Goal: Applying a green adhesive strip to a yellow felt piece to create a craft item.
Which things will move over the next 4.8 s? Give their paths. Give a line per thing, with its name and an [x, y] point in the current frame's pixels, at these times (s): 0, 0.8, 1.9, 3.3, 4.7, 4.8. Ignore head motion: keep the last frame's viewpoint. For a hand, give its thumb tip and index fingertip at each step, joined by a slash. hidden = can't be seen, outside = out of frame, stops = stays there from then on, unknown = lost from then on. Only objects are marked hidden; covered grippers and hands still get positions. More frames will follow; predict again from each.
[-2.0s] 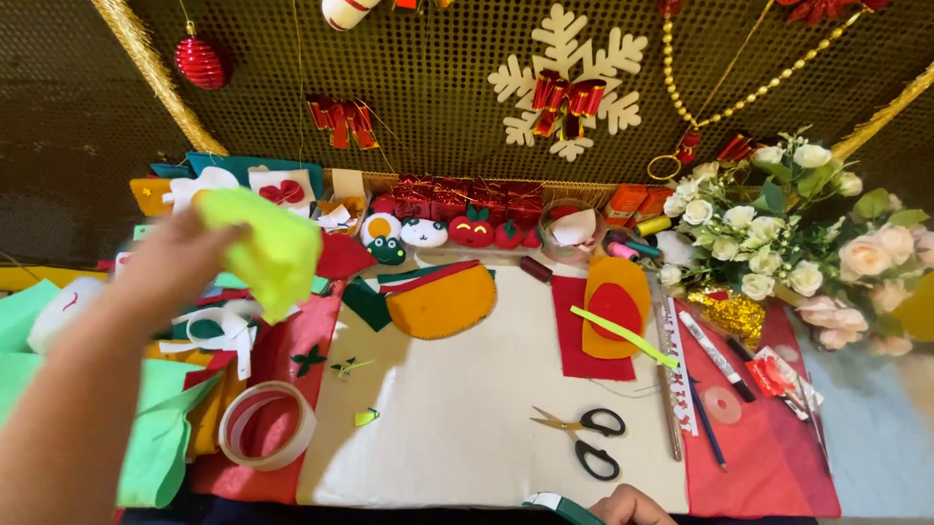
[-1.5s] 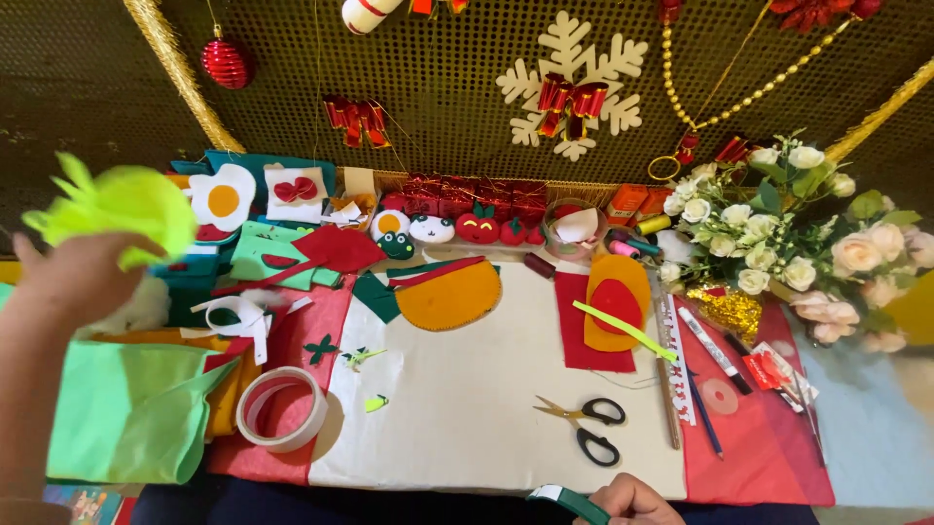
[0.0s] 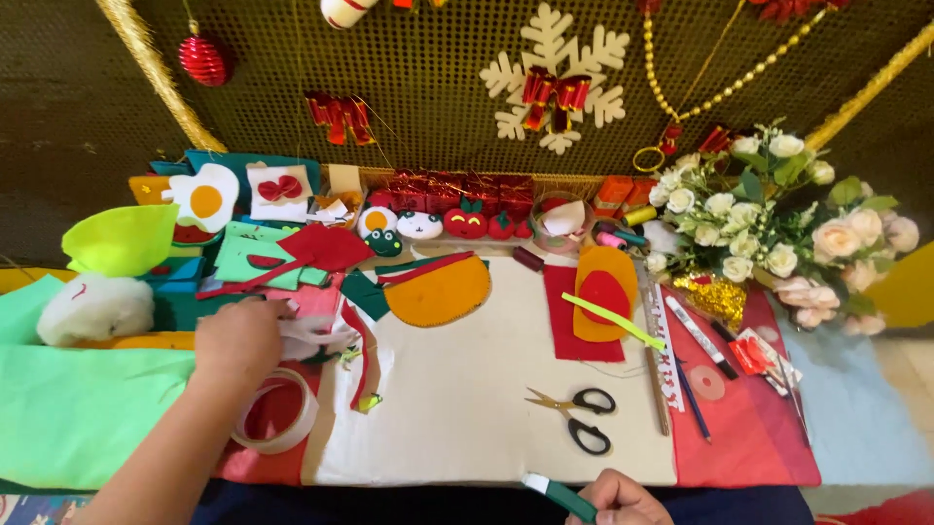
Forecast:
dark green adhesive felt strip: [563, 496] [562, 493] [555, 485] [554, 483] outside outside
bunch of white, red and green felt scraps: [321, 332] [414, 402] [401, 405] [390, 398] [370, 382] [370, 382]
left hand: [269, 328]/[294, 311] [362, 401]/[387, 322] [329, 341]/[342, 303] [371, 334]/[371, 325] outside outside
right hand: [597, 515]/[595, 519] [598, 514]/[597, 517] [592, 510]/[590, 514] [591, 503]/[589, 505] outside outside

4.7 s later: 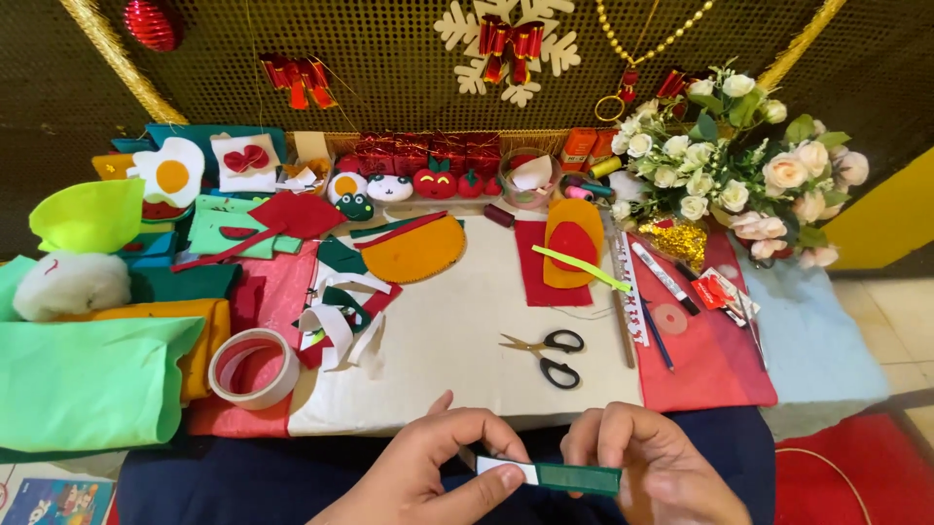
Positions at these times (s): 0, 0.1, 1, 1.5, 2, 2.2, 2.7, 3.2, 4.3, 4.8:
dark green adhesive felt strip: [552, 475] [548, 484] [521, 480] [517, 484] [516, 493] [514, 502] [515, 499] [523, 453] [534, 458] [550, 451]
white tape backing paper: [506, 471] [506, 482] [507, 464] [508, 472] [501, 482] [495, 484] [503, 486] [514, 463] [520, 470] [526, 463]
left hand: [521, 470]/[518, 471] [520, 481]/[519, 479] [521, 484]/[536, 507] [504, 479]/[496, 500] [502, 486]/[485, 511] [503, 462]/[481, 505] [491, 508]/[509, 513] [502, 498]/[504, 492] [502, 500]/[501, 491] [502, 503]/[485, 518]
right hand: [650, 480]/[612, 471] [675, 480]/[601, 453] [544, 490]/[545, 487] [547, 495]/[543, 497] [540, 502]/[544, 502] [558, 498]/[533, 496] [528, 506]/[534, 510] [517, 494]/[523, 505] [516, 490]/[513, 504] [513, 510]/[508, 509]

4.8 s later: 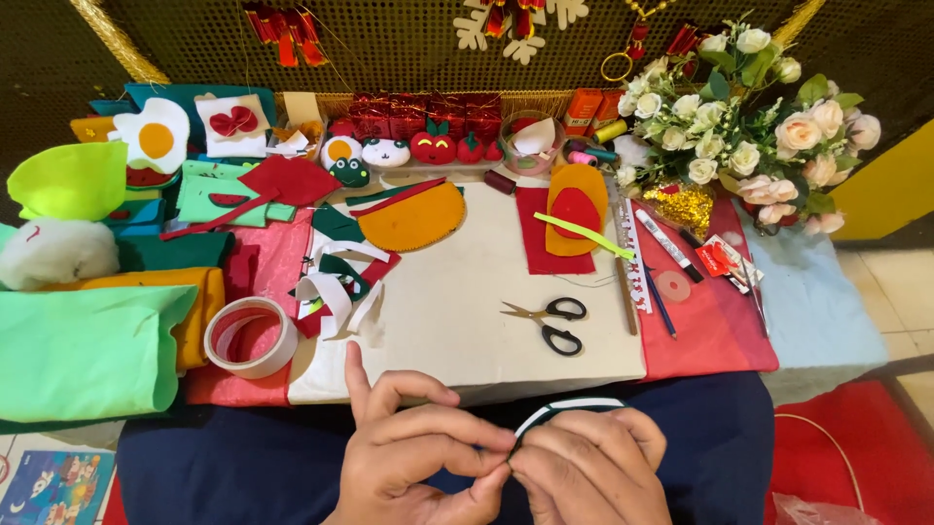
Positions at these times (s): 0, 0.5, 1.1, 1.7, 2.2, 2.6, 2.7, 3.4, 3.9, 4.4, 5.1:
dark green adhesive felt strip: [556, 408] [530, 382] [546, 402] [550, 407] [546, 405] [513, 379] [513, 378] [530, 392] [487, 367] [475, 367] [533, 390]
white tape backing paper: [531, 420] [517, 406] [524, 415] [526, 417] [523, 418] [504, 399] [505, 401] [511, 409] [492, 409] [489, 405] [511, 407]
left hand: [507, 459]/[490, 475] [506, 447]/[504, 434] [493, 437]/[496, 442] [492, 442]/[499, 443] [492, 433]/[499, 438] [489, 426]/[500, 428] [487, 427]/[497, 431] [491, 436]/[490, 439] [484, 438]/[485, 434] [467, 418]/[462, 439] [475, 424]/[483, 436]
right hand: [520, 465]/[513, 465] [522, 437]/[519, 446] [511, 442]/[509, 449] [520, 435]/[511, 456] [514, 432]/[509, 454] [502, 424]/[507, 447] [510, 421]/[506, 446] [511, 428]/[507, 446] [519, 424]/[508, 445] [528, 428]/[515, 437] [515, 414]/[501, 443]

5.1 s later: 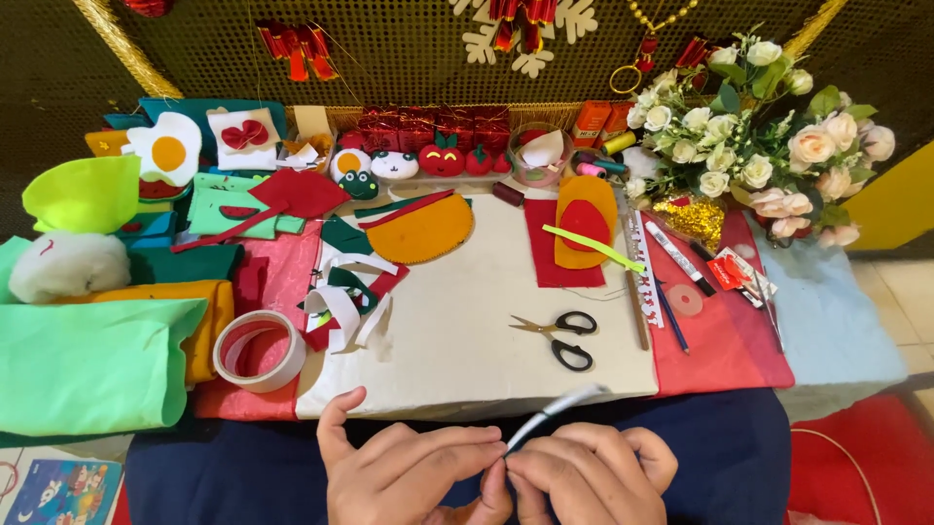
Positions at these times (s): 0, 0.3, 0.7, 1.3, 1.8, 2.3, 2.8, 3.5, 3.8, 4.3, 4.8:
dark green adhesive felt strip: [546, 414] [550, 422] [535, 408] [541, 425] [540, 417] [543, 418] [549, 427] [529, 421] [506, 402] [516, 410] [510, 406]
white tape backing paper: [524, 432] [522, 436] [517, 430] [519, 444] [521, 435] [523, 438] [524, 440] [512, 443] [503, 431] [509, 431] [506, 443]
left hand: [487, 450]/[495, 462] [488, 447]/[499, 464] [486, 445]/[489, 477] [490, 445]/[479, 481] [497, 453]/[497, 465] [486, 453]/[504, 455] [495, 455]/[504, 468] [493, 463]/[494, 469] [485, 463]/[497, 462] [485, 464]/[500, 464] [491, 470]/[497, 464]
right hand: [528, 439]/[513, 469] [514, 444]/[511, 477] [514, 446]/[513, 480] [506, 446]/[504, 486] [521, 454]/[518, 469] [529, 451]/[507, 479] [508, 445]/[507, 480] [513, 461]/[508, 475] [520, 455]/[515, 469] [519, 461]/[517, 475] [519, 468]/[520, 474]

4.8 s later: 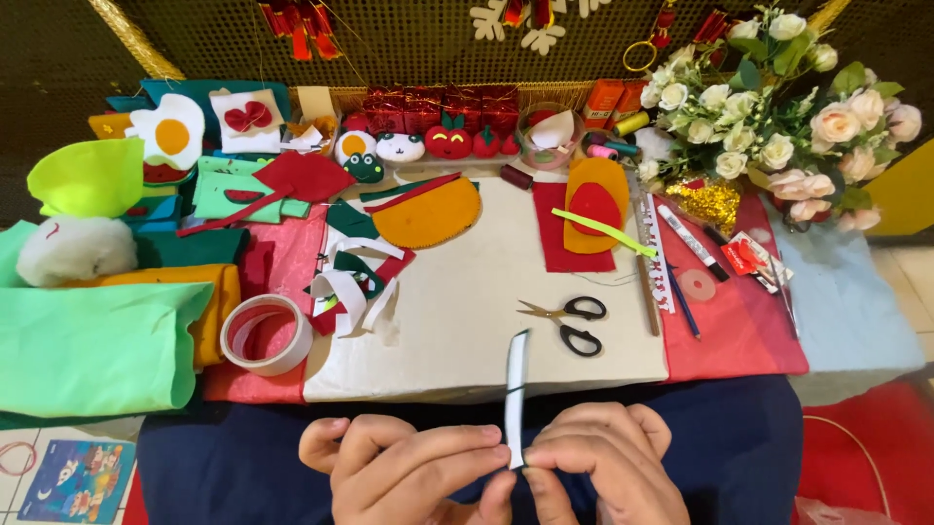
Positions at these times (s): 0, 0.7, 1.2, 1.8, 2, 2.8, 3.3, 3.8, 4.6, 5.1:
dark green adhesive felt strip: [518, 391] [558, 411] [522, 428] [614, 412] [619, 411] [632, 367] [582, 402] [568, 468] [572, 519] [566, 498]
white tape backing paper: [514, 429] [532, 431] [492, 440] [370, 311] hidden hidden hidden hidden hidden hidden
left hand: [499, 456]/[505, 450] [496, 448]/[509, 453] [480, 435]/[476, 448] [357, 305]/[352, 310] [325, 239]/[319, 251] [319, 123]/[281, 136] [533, 377]/[558, 337] [529, 441]/[525, 388] [546, 488]/[547, 422] [543, 463]/[536, 396]
right hand: [528, 454]/[529, 460] [523, 456]/[523, 468] [524, 463]/[530, 462] [626, 408]/[618, 413] [632, 408]/[624, 410] [653, 376]/[639, 376] [644, 417]/[637, 424] [676, 508]/[617, 478] outside/[598, 506] [597, 521]/[597, 518]

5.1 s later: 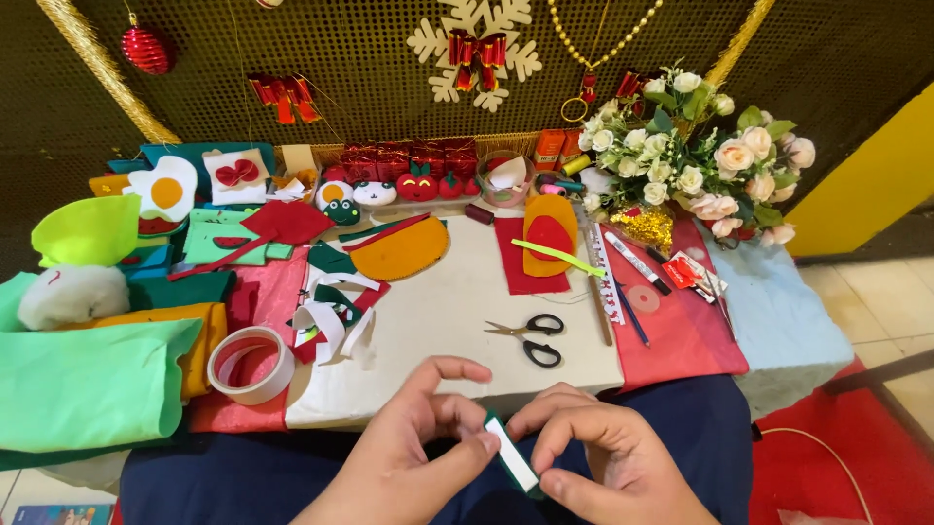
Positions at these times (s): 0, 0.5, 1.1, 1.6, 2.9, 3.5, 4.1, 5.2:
dark green adhesive felt strip: [514, 458] [510, 441] [483, 455] [481, 462] [531, 423] [528, 429] [520, 436] [501, 418]
left hand: [495, 431]/[488, 379] [509, 458]/[472, 464] [495, 447]/[438, 465] [477, 451]/[492, 453] [495, 442]/[503, 458] [484, 453]/[490, 445] [486, 445]/[495, 453] [489, 441]/[491, 439]
right hand: [538, 471]/[539, 470] [533, 459]/[541, 470] [515, 477]/[518, 487] [499, 487]/[519, 494] [513, 456]/[518, 474] [509, 454]/[511, 470] [500, 470]/[513, 474] [505, 455]/[511, 458]

